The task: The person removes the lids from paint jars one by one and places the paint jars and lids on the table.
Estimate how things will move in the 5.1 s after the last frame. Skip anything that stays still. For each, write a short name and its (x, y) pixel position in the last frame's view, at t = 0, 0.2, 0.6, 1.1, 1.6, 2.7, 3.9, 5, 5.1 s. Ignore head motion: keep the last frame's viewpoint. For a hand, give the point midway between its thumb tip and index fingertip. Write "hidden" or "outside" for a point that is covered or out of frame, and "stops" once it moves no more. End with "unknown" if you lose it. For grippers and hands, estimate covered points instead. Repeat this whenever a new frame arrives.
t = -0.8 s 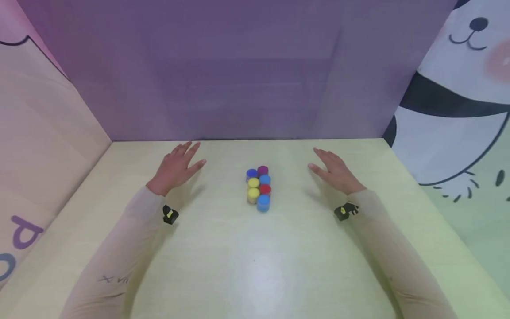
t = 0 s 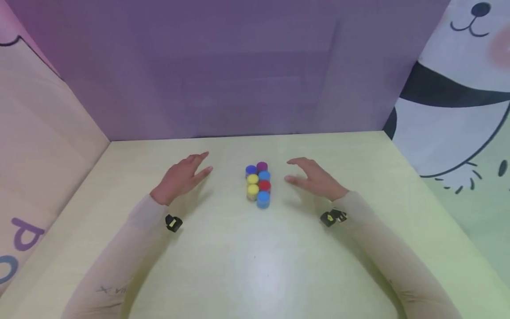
light blue paint jar: (264, 202) (264, 202) (264, 202) (264, 202) (262, 203) (263, 208) (261, 215) stops
light blue jar lid: (264, 197) (264, 197) (264, 197) (264, 197) (263, 197) (263, 203) (262, 210) stops
left hand: (210, 160) (215, 163) (223, 172) (233, 188) (240, 199) (251, 207) (261, 215) (265, 218) (264, 219)
right hand: (288, 171) (282, 176) (276, 188) (268, 198) (263, 199) (262, 205) (263, 215) stops

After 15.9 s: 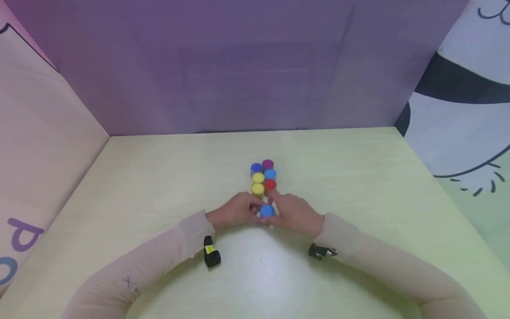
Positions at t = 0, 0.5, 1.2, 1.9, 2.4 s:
light blue jar lid: (267, 211) (267, 212) (266, 211) (268, 209) (275, 204)
right hand: (266, 214) (265, 213) (268, 214) (270, 210) (275, 205)

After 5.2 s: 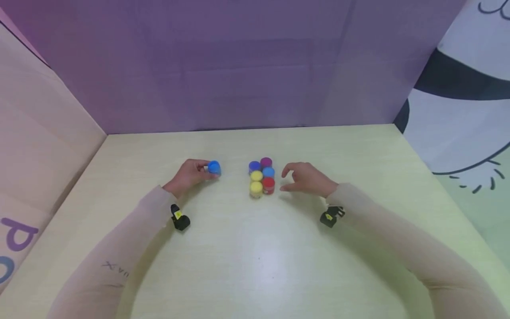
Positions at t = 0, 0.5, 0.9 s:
right hand: (283, 184) (273, 185) (271, 187)

